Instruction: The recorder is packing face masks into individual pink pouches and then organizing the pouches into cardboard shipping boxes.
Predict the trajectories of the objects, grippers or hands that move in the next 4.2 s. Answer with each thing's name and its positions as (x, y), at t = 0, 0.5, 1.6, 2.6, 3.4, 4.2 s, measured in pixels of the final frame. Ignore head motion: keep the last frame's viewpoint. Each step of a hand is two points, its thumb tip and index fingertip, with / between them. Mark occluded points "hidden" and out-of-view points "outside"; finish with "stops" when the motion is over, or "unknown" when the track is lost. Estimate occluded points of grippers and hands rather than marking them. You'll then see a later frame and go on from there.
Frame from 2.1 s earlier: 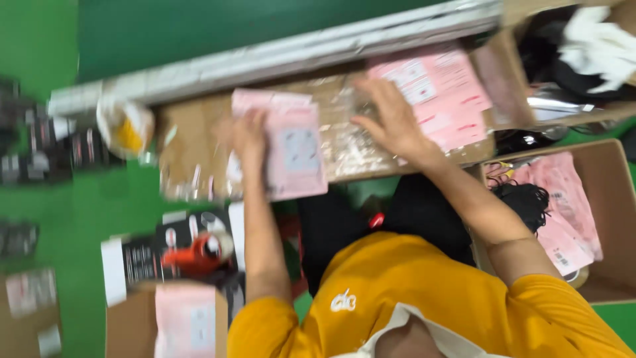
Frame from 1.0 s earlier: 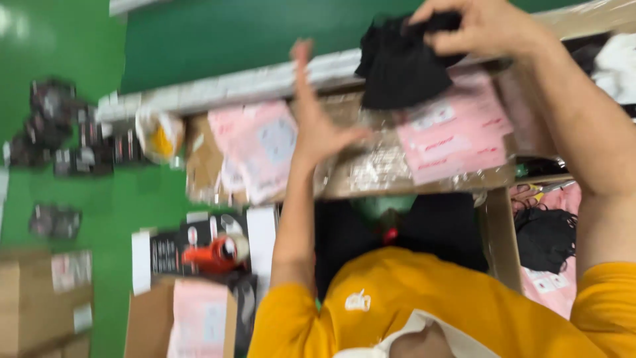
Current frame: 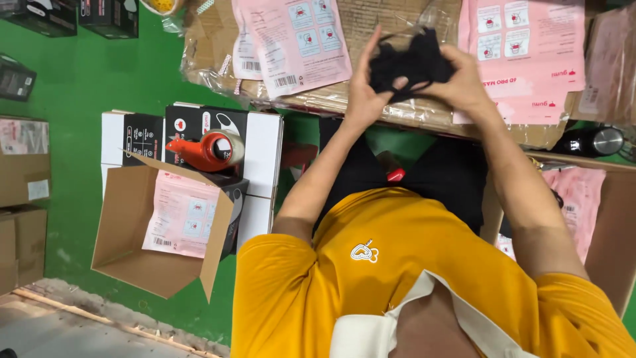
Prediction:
stack of black face masks: (409, 66) (527, 95) (417, 62) outside (573, 84) hidden
pink mask pouch: (524, 45) (524, 45) (524, 45) (515, 45) (545, 98) (513, 93)
left hand: (401, 88)/(383, 32) (358, 96)/(363, 61) (414, 89)/(401, 60) (537, 60)/(540, 60) (564, 76)/(583, 24) (535, 70)/(537, 60)
right hand: (417, 87)/(427, 58) (511, 66)/(510, 48) (430, 78)/(451, 36) (622, 102)/outside (560, 106)/(571, 83) (548, 69)/(559, 73)

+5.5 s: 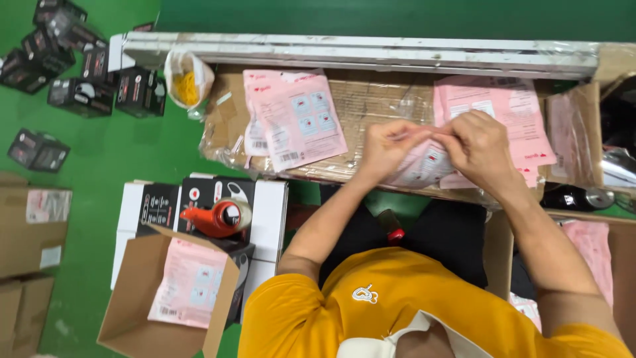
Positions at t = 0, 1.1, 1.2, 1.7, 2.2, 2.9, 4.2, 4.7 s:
pink mask pouch: (422, 161) (320, 115) stops
stack of black face masks: hidden outside outside (405, 130) (409, 151) (450, 116) (406, 138) (588, 146)
pink mask pouch: (494, 111) (494, 111) (494, 111) (494, 111) (494, 111) (494, 111) (494, 111) (484, 130)
left hand: (423, 132)/(422, 131) (322, 73)/(290, 44) (388, 93)/(337, 22) (406, 158)/(380, 98) (405, 162)/(394, 120) (352, 145)/(353, 123) (405, 151)/(402, 120) (505, 123)/(501, 114)
right hand: (434, 135)/(444, 130) outside outside (414, 161)/(419, 118) (405, 152)/(415, 134) (470, 105)/(474, 89) (398, 146)/(410, 113) (562, 149)/(590, 133)

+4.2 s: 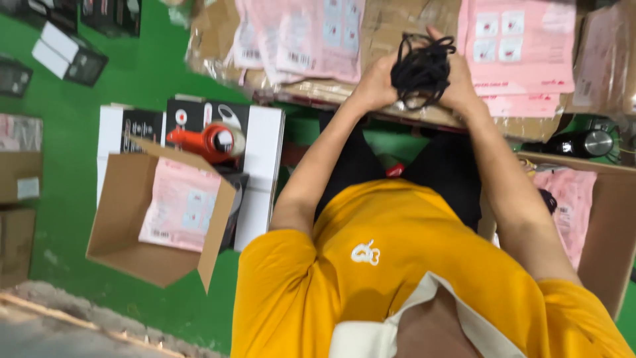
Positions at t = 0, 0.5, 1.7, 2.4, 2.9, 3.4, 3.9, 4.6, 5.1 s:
stack of black face masks: (421, 70) (630, 84) (554, 100) hidden hidden hidden hidden hidden hidden
pink mask pouch: (520, 45) (516, 62) (531, 112) (484, 101) (432, 55) (344, 21) (329, 15) (331, 39) (331, 39)
stack of black face masks: hidden hidden hidden hidden hidden hidden hidden (440, 70) (436, 83)
left hand: (419, 86)/(420, 45) (542, 53)/(540, 41) (543, 93)/(558, 42) (505, 85)/(509, 70) outside/(429, 20) (380, 47)/(369, 17) (363, 43)/(351, 10) (431, 91)/(408, 16) (429, 93)/(417, 34)
right hand: (409, 80)/(429, 37) (599, 88)/(635, 69) (545, 127)/(560, 101) (518, 89)/(539, 80) (469, 65)/(520, 11) outside outside (454, 107)/(478, 15) (428, 94)/(438, 66)

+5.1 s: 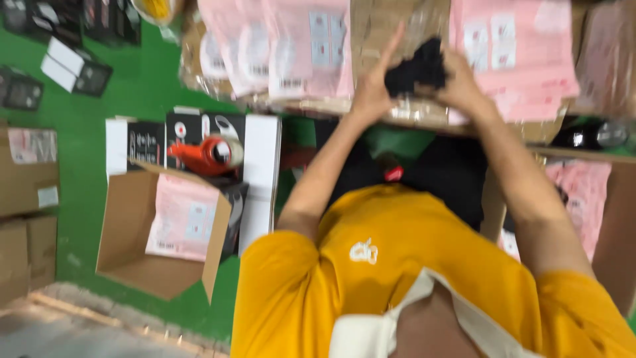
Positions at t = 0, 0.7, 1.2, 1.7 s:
stack of black face masks: (417, 70) outside (448, 30) (411, 49)
left hand: (412, 80)/(392, 21) (356, 55)/(361, 33) (354, 41)/(400, 24) (405, 70)/(391, 43)
right hand: (411, 80)/(421, 51) outside (467, 8)/outside (411, 68)/outside

